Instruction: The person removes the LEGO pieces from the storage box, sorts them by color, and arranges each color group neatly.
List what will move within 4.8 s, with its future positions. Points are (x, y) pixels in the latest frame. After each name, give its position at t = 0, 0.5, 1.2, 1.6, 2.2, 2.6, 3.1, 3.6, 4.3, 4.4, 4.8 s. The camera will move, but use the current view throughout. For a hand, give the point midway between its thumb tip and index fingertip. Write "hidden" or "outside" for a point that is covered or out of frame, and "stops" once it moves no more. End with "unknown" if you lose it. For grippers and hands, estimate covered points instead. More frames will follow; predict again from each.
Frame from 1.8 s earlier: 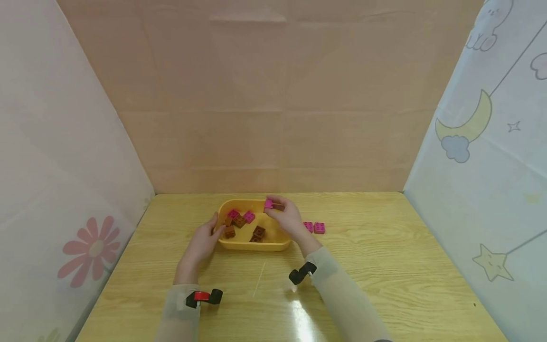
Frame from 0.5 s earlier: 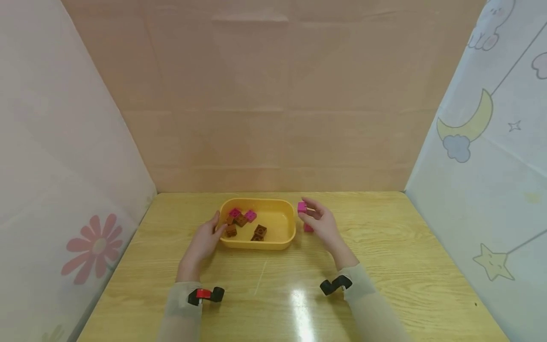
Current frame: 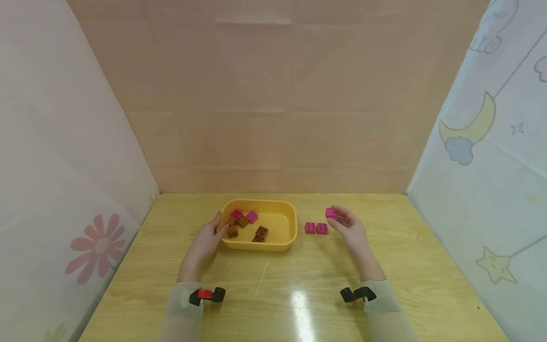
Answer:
pink square LEGO brick: (331, 213) (339, 211) (346, 210) (345, 214) (345, 222) (337, 224) (334, 226) stops
right hand: (335, 214) (345, 213) (351, 212) (352, 215) (350, 222) (341, 226) (338, 227) stops

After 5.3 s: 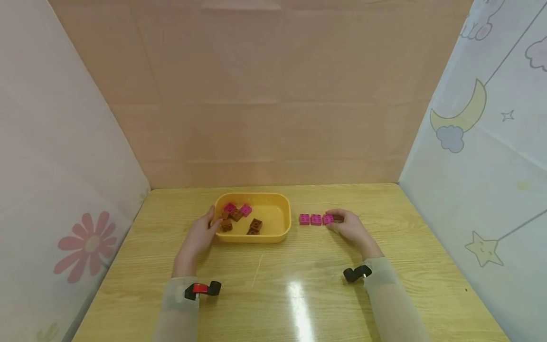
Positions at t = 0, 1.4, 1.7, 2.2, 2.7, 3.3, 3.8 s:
right hand: (332, 220) (313, 201) (285, 202) (254, 207) (249, 210) stops

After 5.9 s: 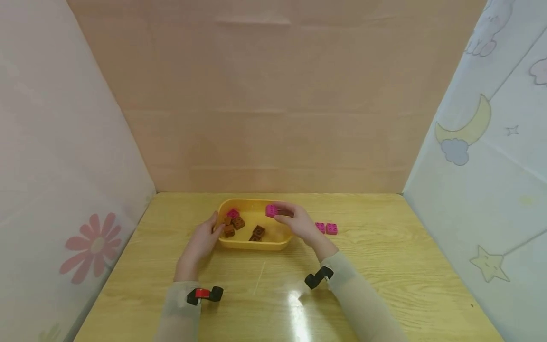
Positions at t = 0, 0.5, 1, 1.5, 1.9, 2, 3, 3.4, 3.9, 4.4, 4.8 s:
pink square LEGO brick: (271, 210) (288, 212) (304, 213) (325, 214) (340, 218) (340, 219) (344, 228) stops
right hand: (276, 212) (294, 214) (312, 215) (333, 216) (348, 218) (349, 219) (353, 228) (353, 227) (345, 212) (290, 212) (260, 212)

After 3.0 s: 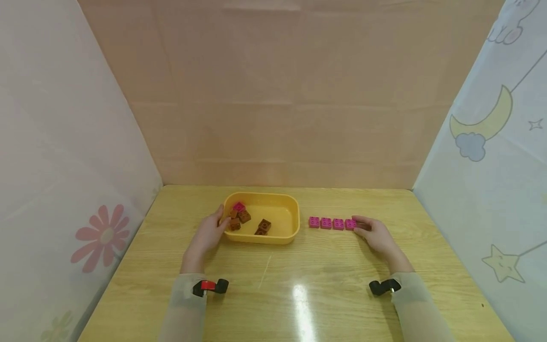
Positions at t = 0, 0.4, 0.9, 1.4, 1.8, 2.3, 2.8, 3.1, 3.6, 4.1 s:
right hand: (360, 224) (360, 224) (352, 208) (296, 208) (266, 207) (248, 205) (244, 205) stops

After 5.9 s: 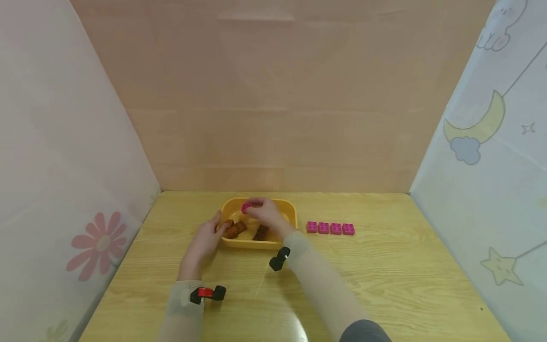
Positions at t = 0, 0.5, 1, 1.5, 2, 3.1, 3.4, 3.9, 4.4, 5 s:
pink square LEGO brick: (246, 207) (258, 206) (278, 205) (313, 209) (345, 215) (363, 227) stops
right hand: (247, 208) (262, 202) (282, 202) (316, 210) (349, 217) (366, 228) (365, 229) (366, 229) stops

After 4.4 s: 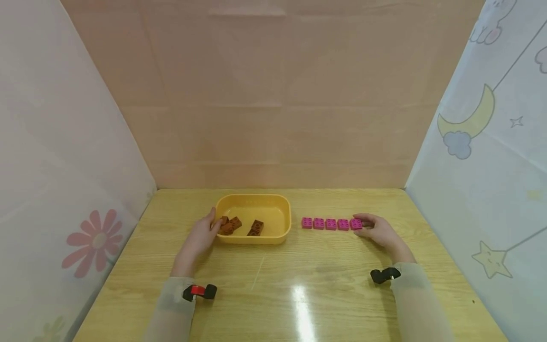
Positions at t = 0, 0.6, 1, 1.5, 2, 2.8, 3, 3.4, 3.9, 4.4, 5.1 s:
right hand: (360, 225) (363, 223) (369, 206) (326, 197) (272, 204) (261, 211) (261, 212) (262, 215) (258, 226) (261, 228) (257, 220)

